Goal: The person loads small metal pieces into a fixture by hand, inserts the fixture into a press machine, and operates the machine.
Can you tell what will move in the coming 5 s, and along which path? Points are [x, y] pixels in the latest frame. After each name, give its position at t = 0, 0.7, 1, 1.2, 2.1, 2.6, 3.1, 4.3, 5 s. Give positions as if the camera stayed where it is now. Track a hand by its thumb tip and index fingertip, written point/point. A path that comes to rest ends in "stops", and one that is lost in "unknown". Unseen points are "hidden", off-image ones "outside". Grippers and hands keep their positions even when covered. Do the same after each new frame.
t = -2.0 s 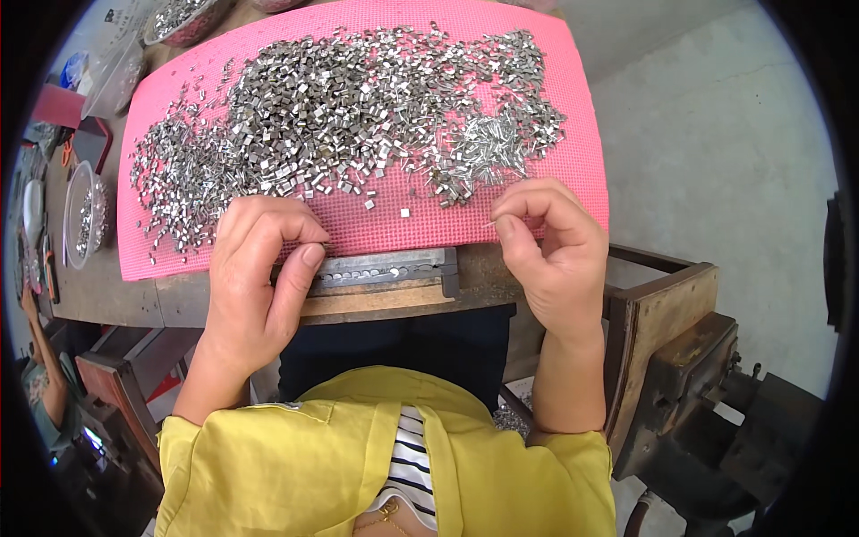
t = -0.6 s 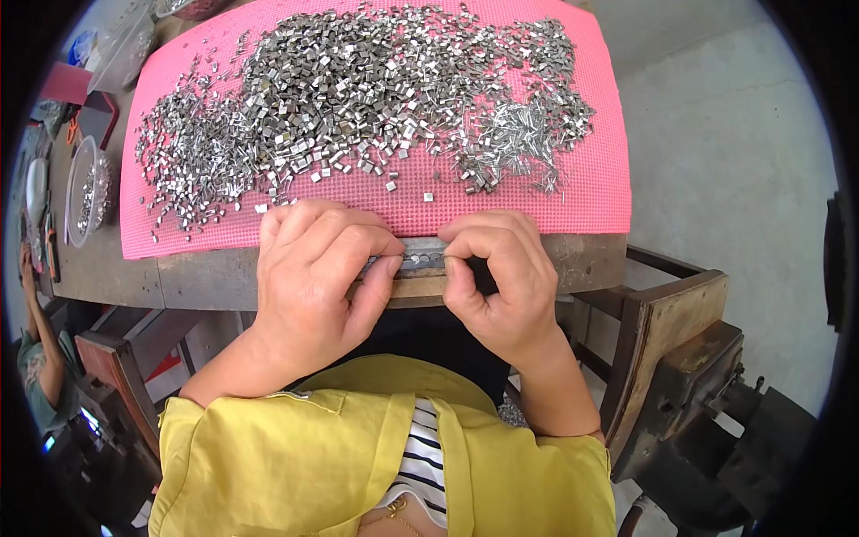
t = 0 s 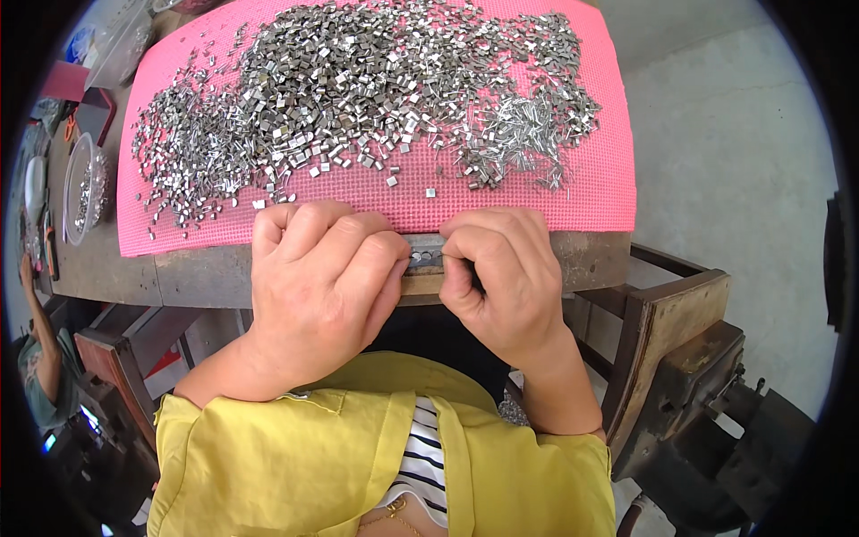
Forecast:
left hand: [388, 262]/[394, 248] [376, 266]/[394, 225] [448, 207]/[469, 185] [499, 181]/[497, 165] [493, 181]/[484, 180] [402, 203]/[407, 195] [401, 202]/[405, 192] [395, 261]/[400, 252] [385, 264]/[393, 255]
right hand: [449, 252]/[455, 245] [514, 242]/[516, 211] [560, 206]/[567, 188] [567, 204]/[576, 191] [545, 199]/[548, 198] [492, 255]/[501, 241] [440, 264]/[447, 254] [451, 264]/[452, 237] [450, 260]/[450, 239]

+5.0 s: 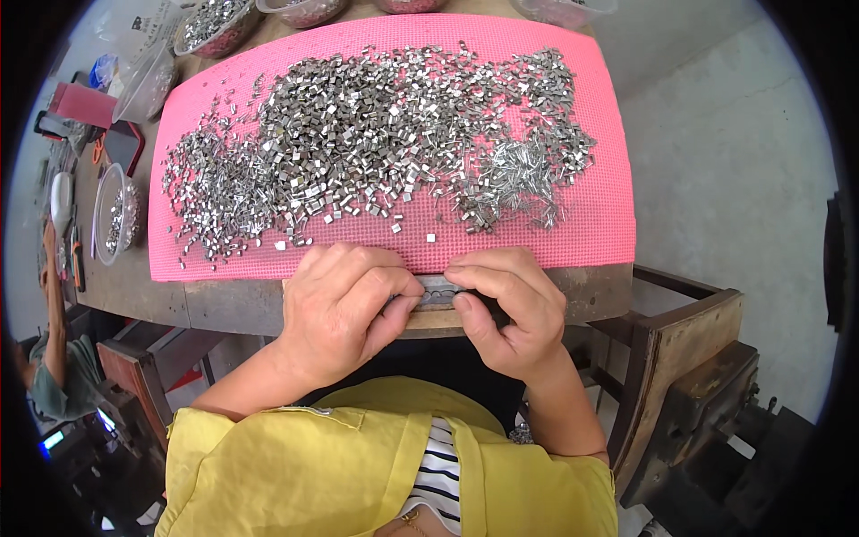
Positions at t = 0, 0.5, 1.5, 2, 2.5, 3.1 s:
long metal fixture: [435, 291] [425, 296] [529, 462] [665, 447] [684, 410] [690, 411]
left hand: [397, 296]/[403, 289] [412, 316]/[431, 283] [496, 442]/[553, 439] [596, 443]/[650, 446] [634, 403]/[667, 392] [639, 407]/[667, 400]
right hand: [456, 294]/[454, 275] [475, 296]/[471, 279] [530, 448]/[497, 408] [626, 454]/[642, 424] [644, 415]/[631, 396] unknown

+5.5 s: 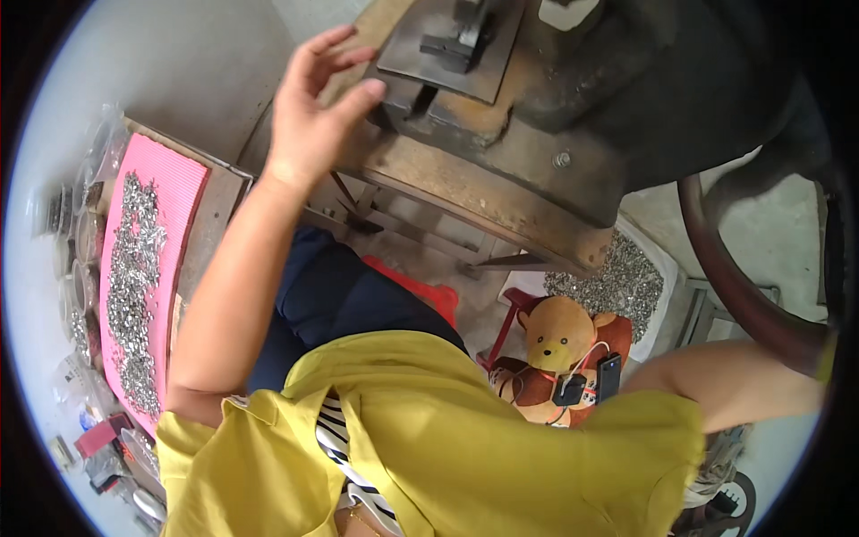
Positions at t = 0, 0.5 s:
long metal fixture: [460, 30] [486, 17]
left hand: [382, 86]/[355, 30] [495, 75]/outside

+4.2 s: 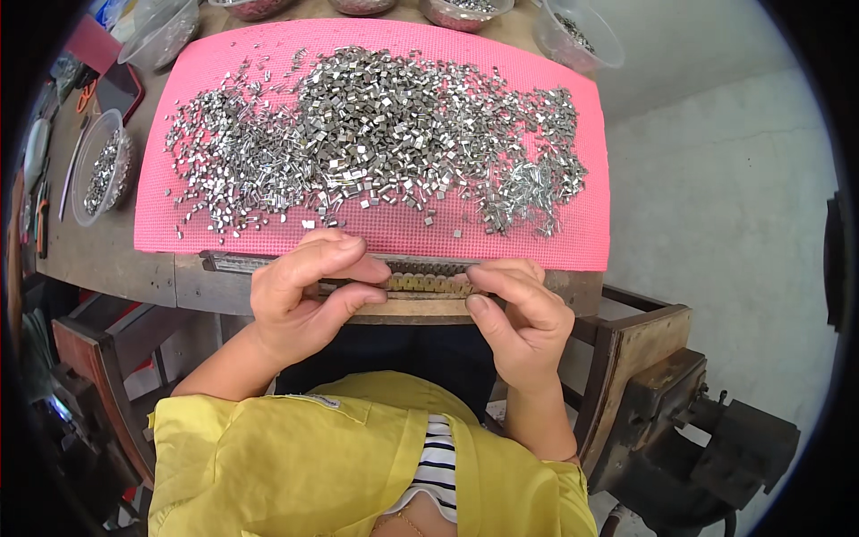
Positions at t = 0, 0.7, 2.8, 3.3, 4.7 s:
right hand: [462, 300]/[466, 272] [466, 295]/[475, 263] [283, 348]/[255, 351] [289, 365]/[273, 355] [306, 359]/[290, 356]

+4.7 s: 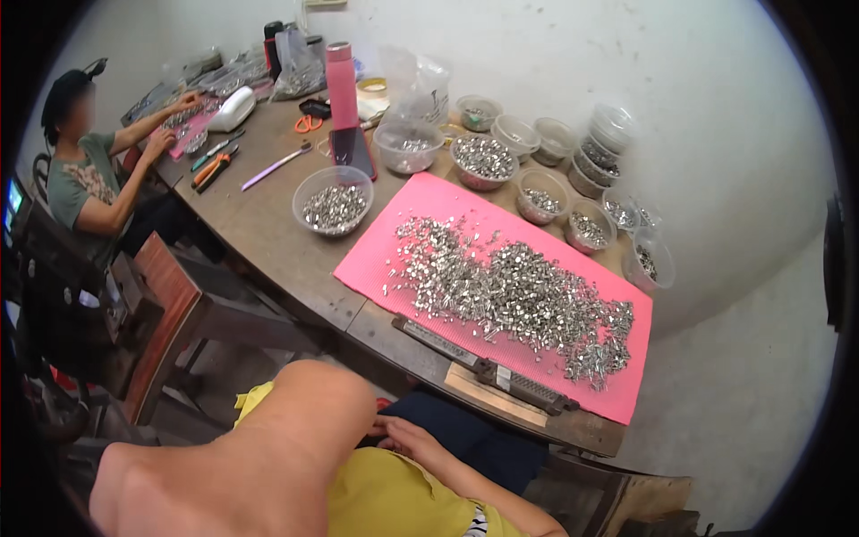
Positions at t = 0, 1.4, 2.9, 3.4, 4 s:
right hand: [387, 422]/[368, 417] [407, 428]/[393, 418] [651, 333]/[661, 313] [625, 313]/[623, 305] [625, 334]/[626, 327]

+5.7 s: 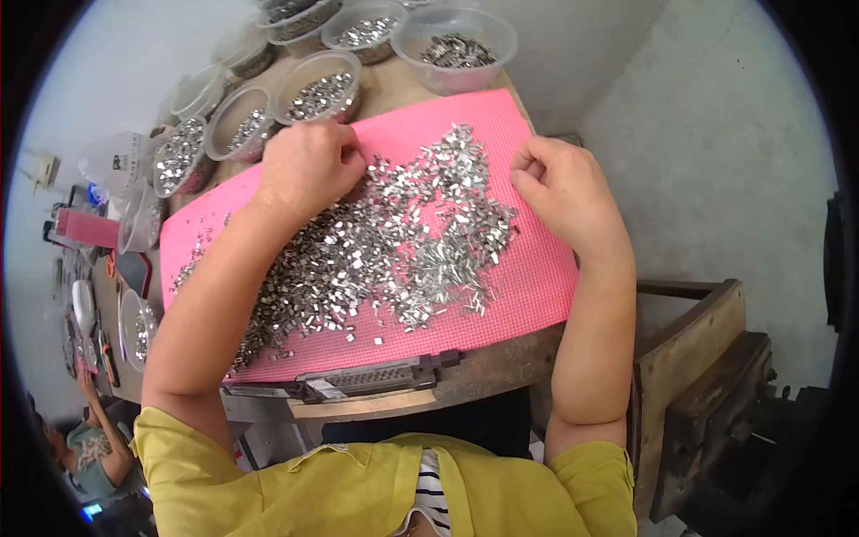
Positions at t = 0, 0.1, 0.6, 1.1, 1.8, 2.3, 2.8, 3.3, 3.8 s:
left hand: [350, 156]/[344, 154] [351, 187]/[353, 181] [363, 340]/[364, 337] [353, 328]/[354, 328] [364, 327]/[363, 325] [349, 330]/[346, 328] [378, 371]/[375, 363] [393, 372]/[391, 367] [345, 366]/[332, 320]
right hand: [522, 172]/[520, 168] [524, 180]/[524, 174] [546, 219]/[552, 219] [533, 291]/[544, 288] [544, 306]/[537, 298] [527, 325]/[525, 314] [434, 372]/[433, 366] [419, 371]/[413, 360] outside

